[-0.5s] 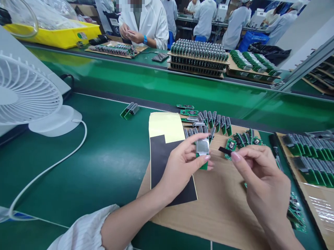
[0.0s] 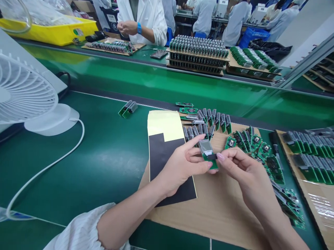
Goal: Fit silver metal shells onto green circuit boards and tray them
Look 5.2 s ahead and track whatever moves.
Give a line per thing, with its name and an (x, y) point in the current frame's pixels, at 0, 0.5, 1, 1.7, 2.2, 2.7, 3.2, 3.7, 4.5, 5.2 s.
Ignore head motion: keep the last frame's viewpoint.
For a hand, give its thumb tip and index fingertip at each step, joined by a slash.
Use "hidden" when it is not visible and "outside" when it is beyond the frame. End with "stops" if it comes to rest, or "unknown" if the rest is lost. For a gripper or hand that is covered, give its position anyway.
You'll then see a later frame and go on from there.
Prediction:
left hand: (220, 165)/(205, 134) (221, 165)/(205, 137) (218, 161)/(206, 136) (214, 160)/(208, 138) (214, 158)/(210, 140) (212, 155)/(200, 140) (212, 153)/(207, 134) (213, 154)/(210, 134) (204, 157)/(210, 139) (211, 157)/(216, 141)
right hand: (218, 155)/(220, 163) (214, 157)/(216, 164) (214, 156)/(214, 163) (214, 156)/(213, 163) (214, 157)/(213, 163) (209, 160)/(212, 174) (214, 158)/(215, 175) (216, 160)/(217, 175) (214, 161)/(215, 177) (216, 155)/(217, 169)

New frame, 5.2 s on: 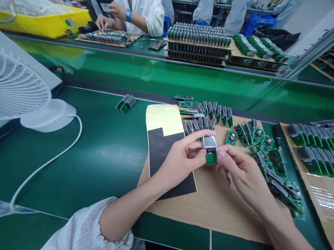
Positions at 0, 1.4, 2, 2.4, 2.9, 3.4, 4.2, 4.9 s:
small black adhesive strip: (211, 150) (213, 152) (208, 156) (210, 156) (213, 155) (212, 155) stops
left hand: (211, 151)/(216, 134) (212, 158)/(217, 132) (209, 157)/(214, 144) (205, 158)/(215, 144) (205, 158)/(222, 144) (205, 158)/(218, 144) (206, 159)/(215, 145) (214, 157)/(216, 130)
right hand: (216, 148)/(217, 163) (213, 154)/(217, 163) (212, 160)/(214, 168) (213, 156)/(216, 166) (216, 154)/(217, 164) (215, 157)/(218, 166) (213, 159)/(217, 167) (214, 153)/(215, 167)

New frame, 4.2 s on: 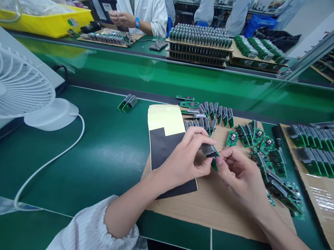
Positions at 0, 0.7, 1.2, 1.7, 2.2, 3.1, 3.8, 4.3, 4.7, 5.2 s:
green circuit board with silver shell: (211, 153) (213, 149) (210, 151) (127, 93) (123, 105) (115, 100) stops
yellow backing sheet with black stickers: (169, 146) (169, 146) (169, 146) (169, 146) (169, 146) (170, 149) (208, 162) (211, 170) stops
left hand: (207, 159)/(217, 145) (215, 157)/(217, 130) (211, 155)/(216, 130) (135, 100)/(126, 89) (125, 95)/(122, 96) (148, 113)/(130, 104) (207, 135)/(196, 136) (215, 148)/(201, 149) (215, 150)/(204, 150) (212, 152)/(206, 149)
right hand: (214, 158)/(218, 166) (216, 153)/(216, 167) (215, 156)/(217, 167) (209, 160)/(202, 150) (205, 162)/(198, 156) (200, 165)/(193, 159) (280, 151)/(282, 139) (218, 152)/(217, 149) (221, 152)/(224, 156) (221, 151)/(224, 154)

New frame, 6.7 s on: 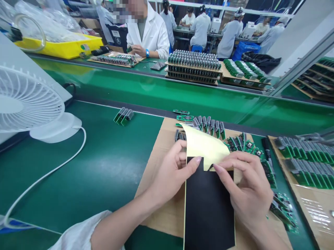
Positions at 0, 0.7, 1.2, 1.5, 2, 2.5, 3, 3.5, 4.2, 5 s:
green circuit board with silver shell: hidden (226, 151) (235, 149) (200, 157) (193, 156) (190, 153) (194, 154) (195, 158) (199, 160) (199, 161)
green circuit board with silver shell: (182, 112) (182, 112) (182, 112) (182, 112) (182, 112) (182, 112) (182, 112) (182, 112) (204, 124) (207, 123)
yellow backing sheet with black stickers: (208, 184) (172, 168) (169, 165) stops
small black adhesive strip: (211, 167) (246, 141) (269, 124) (248, 137) (212, 160) (210, 160) (224, 155) (221, 129) (218, 100) (201, 163)
left hand: (204, 156)/(199, 153) (170, 136)/(167, 118) (208, 160)/(205, 144) (202, 153)/(198, 135) (213, 166)/(206, 165) (209, 165)/(205, 164) (204, 160)/(196, 136) (204, 161)/(201, 143) (208, 169)/(201, 141) (213, 171)/(203, 142)
right hand: (218, 163)/(221, 167) (218, 154)/(232, 131) (242, 153)/(268, 130) (214, 167)/(225, 143) (219, 161)/(218, 165) (218, 162)/(219, 160) (230, 155)/(229, 161) (221, 118)/(226, 97) (212, 128)/(219, 107) (206, 161)/(208, 169)

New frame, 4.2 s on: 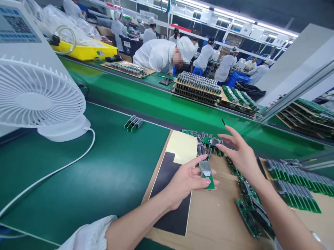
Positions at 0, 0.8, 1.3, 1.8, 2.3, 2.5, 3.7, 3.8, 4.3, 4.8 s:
small black adhesive strip: (223, 122) (207, 176) (207, 175) (208, 175) (207, 172) (208, 173) stops
left hand: (217, 182)/(206, 156) (221, 184)/(208, 157) (216, 180)/(208, 157) (214, 177)/(208, 157) (210, 172)/(206, 156) (211, 173)/(205, 159) (213, 176)/(211, 157) stops
right hand: (217, 146)/(223, 128) (213, 175)/(213, 183) (212, 176)/(212, 181) (212, 174)/(211, 181) (209, 176)/(209, 185) (205, 181)/(203, 193) (212, 175)/(208, 182) stops

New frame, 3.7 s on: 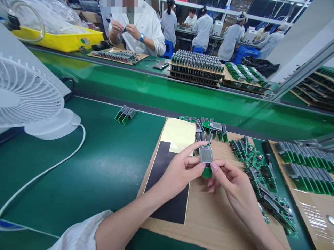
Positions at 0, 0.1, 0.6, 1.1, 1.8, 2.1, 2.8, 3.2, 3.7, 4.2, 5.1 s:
left hand: (211, 165)/(209, 144) (211, 164)/(210, 144) (210, 164)/(210, 143) (210, 165)/(208, 143) (211, 167)/(208, 146) (210, 168)/(205, 143) (209, 166)/(206, 141) (207, 166)/(207, 147) (211, 167)/(206, 143) (211, 164)/(210, 146) (209, 163)/(212, 150)

